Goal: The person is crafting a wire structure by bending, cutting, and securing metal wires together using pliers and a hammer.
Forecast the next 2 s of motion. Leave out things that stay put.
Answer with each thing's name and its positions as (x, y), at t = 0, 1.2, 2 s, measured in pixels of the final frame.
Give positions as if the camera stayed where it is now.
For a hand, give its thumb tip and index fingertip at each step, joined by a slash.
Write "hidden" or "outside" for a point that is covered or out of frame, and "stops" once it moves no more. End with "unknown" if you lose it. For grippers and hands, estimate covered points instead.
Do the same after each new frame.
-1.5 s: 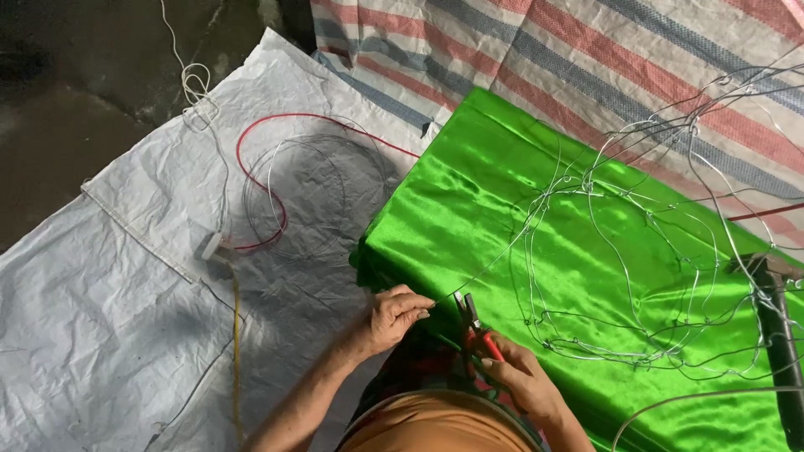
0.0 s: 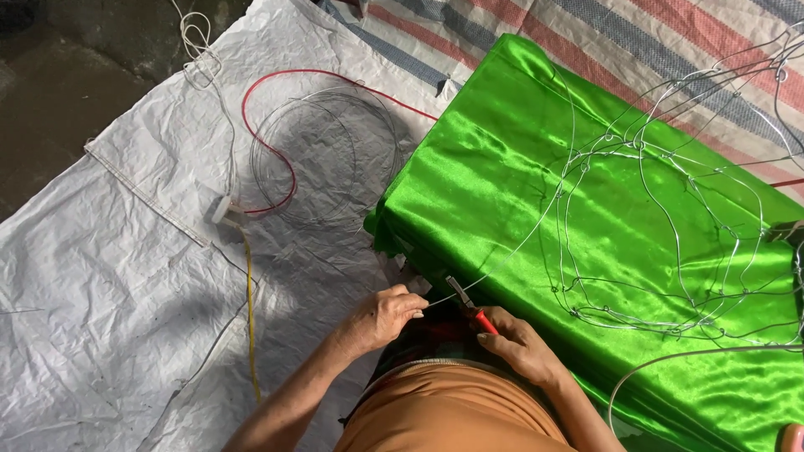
red-handled pliers: (477, 315) (461, 316) (460, 319)
right hand: (485, 339)/(473, 326) (466, 339)/(462, 329) (465, 344)/(452, 325)

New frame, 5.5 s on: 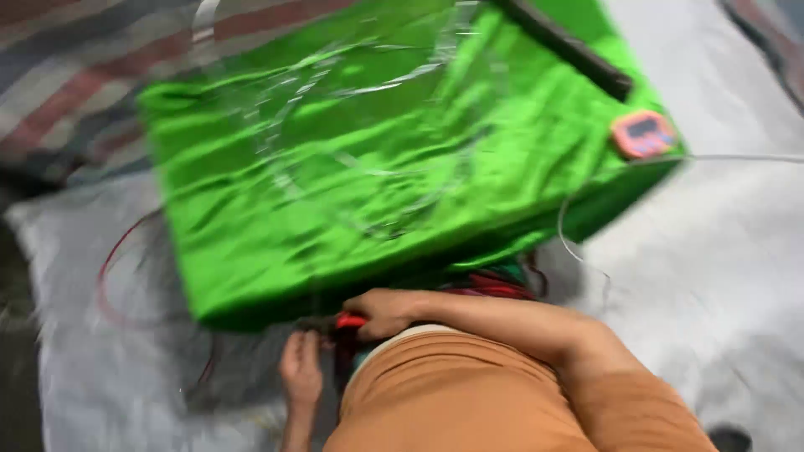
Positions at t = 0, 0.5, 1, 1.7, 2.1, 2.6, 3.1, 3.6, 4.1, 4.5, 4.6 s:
red-handled pliers: (344, 323) (352, 317) (345, 337) (349, 340) (341, 332) (353, 331) (541, 185) (526, 163) (512, 168) stops
long silver wire: hidden (325, 196) (284, 199) (270, 209) (197, 198) (107, 283) outside (17, 407) (359, 343) (193, 347) (189, 358)
left hand: (313, 340)/(317, 331) (330, 327)/(332, 329) (331, 342)/(333, 346) (302, 361)/(288, 351) (282, 272)/(260, 262) (187, 314)/(191, 298) (167, 331)/(182, 302) (291, 304)/(291, 288) (370, 302)/(362, 304) (51, 351)/(7, 278) outside
right hand: (365, 338)/(356, 329) (371, 327)/(361, 308) (359, 359)/(357, 353) (361, 342)/(355, 329) (359, 343)/(350, 329) (375, 343)/(336, 328) (528, 206)/(536, 169) (530, 178)/(542, 158) (305, 348)/(286, 349) (336, 271)/(318, 267) (340, 261)/(322, 257)

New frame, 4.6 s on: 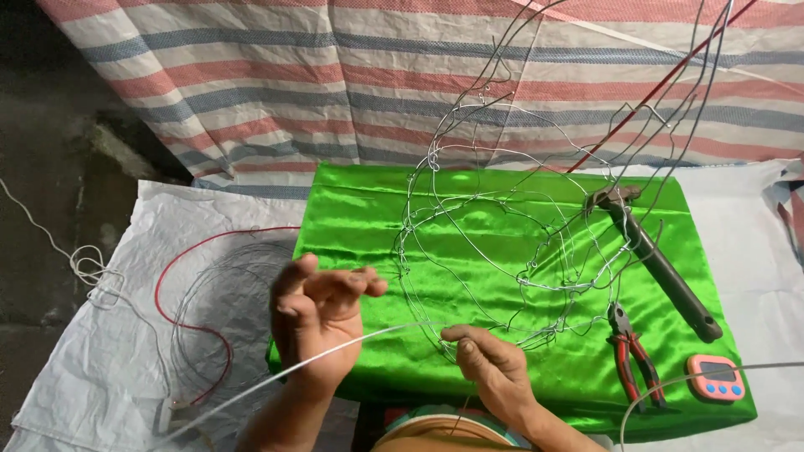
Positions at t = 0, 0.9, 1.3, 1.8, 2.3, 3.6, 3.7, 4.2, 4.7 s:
long silver wire: (308, 360) (338, 176) (320, 152) (200, 178) (238, 304) (500, 143) (506, 140) (501, 145) (468, 144)
left hand: (293, 311)/(310, 260) (200, 47)/(214, 42) (143, 43)/(171, 41) unknown
right hand: (463, 346)/(446, 334) (440, 377)/(426, 367) (427, 370)/(415, 362) (423, 390)/(409, 376) (436, 393)/(426, 388) (508, 331)/(504, 321) stops

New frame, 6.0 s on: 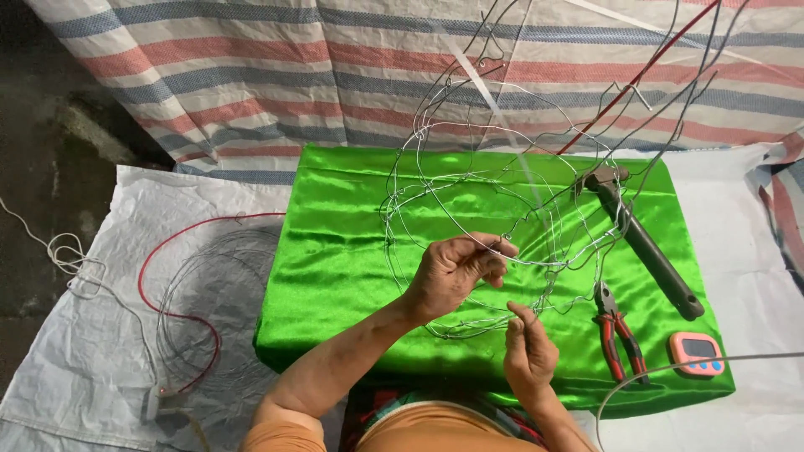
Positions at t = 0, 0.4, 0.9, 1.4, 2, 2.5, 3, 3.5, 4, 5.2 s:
long silver wire: (500, 119) (438, 153) (351, 202) (337, 222) (355, 217) (327, 262) (325, 243) (352, 373) (574, 370) (724, 249)
wire cage frame: (505, 201) (504, 200) (501, 200) (499, 197) (493, 195) (489, 199) (493, 198) (494, 197) (498, 188) (498, 179)
left hand: (492, 262)/(504, 243) (501, 261)/(513, 244) (469, 236)/(484, 238) (479, 237)/(493, 242) (472, 222)/(478, 242) (454, 222)/(448, 218) (547, 135)/(561, 81) (520, 145)/(518, 93) (392, 145)/(407, 130) (438, 227)/(437, 216)
right hand: (511, 324)/(510, 308) (545, 282)/(553, 256) (549, 276)/(550, 263) (551, 277)/(551, 265) (551, 275)/(550, 265) (547, 273)/(547, 262) (546, 272)/(548, 259) (550, 271)/(554, 260) (583, 241)/(578, 247) (613, 279)/(600, 272)

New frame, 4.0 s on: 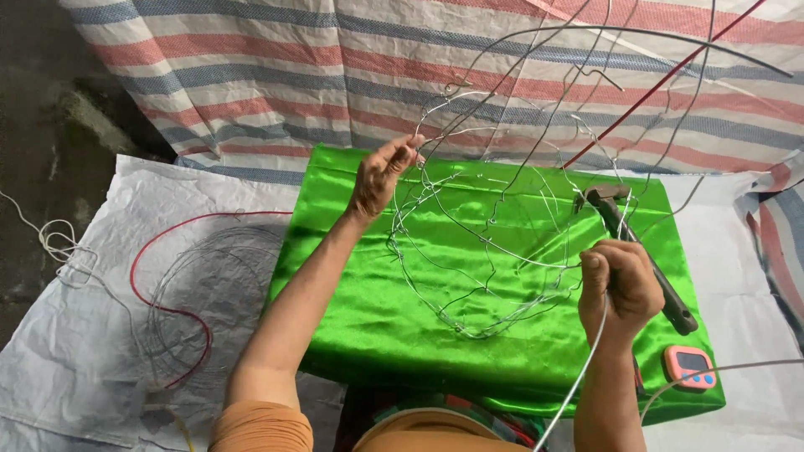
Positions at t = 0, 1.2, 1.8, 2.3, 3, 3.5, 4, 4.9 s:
long silver wire: (580, 377) (733, 261) (368, 134) (342, 177) (304, 221) (424, 381) (358, 381) (446, 161)
left hand: (406, 150)/(420, 136) (448, 232)/(448, 221) (467, 217)/(465, 187) (444, 193)/(456, 188) (444, 191)/(448, 176) (433, 220)/(406, 177) (460, 362)/(483, 334) (480, 338)/(479, 322)
right hand: (592, 250)/(586, 255) (622, 287)/(610, 280) (479, 215)/(484, 215) (471, 217)/(470, 210) (488, 227)/(497, 202) (499, 285)/(531, 248) (467, 356)/(465, 349) (503, 323)/(494, 321)

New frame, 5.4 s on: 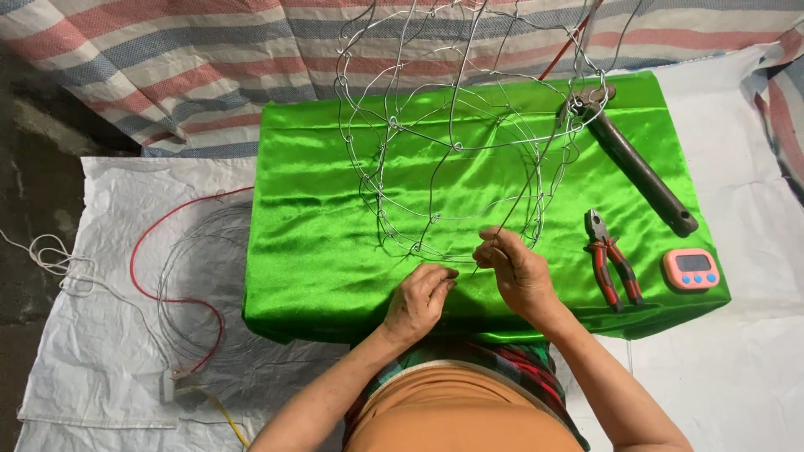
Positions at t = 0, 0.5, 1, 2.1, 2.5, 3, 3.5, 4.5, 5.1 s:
long silver wire: (553, 132) (581, 123) (545, 126) (581, 143) (600, 138) (641, 162) (359, 173) (421, 121) (368, 134)
wire cage frame: (467, 116) (467, 118) (470, 118) (458, 126) (455, 125) (450, 126) (451, 126) (453, 119) (455, 117)
left hand: (452, 281)/(456, 272) (464, 262)/(463, 240) (473, 261)/(467, 251) (469, 260)/(463, 239) (474, 267)/(465, 248) (470, 253)/(457, 252) (473, 253)/(455, 255) (472, 253)/(466, 249) (470, 253)/(464, 250)
right hand: (490, 247)/(482, 232) (487, 237)/(480, 236) (488, 234)/(482, 228) (483, 235)/(481, 237) (480, 236)/(478, 242) (482, 241)/(476, 243) (479, 243)/(473, 246) (470, 240)/(463, 241) (466, 247)/(464, 243)

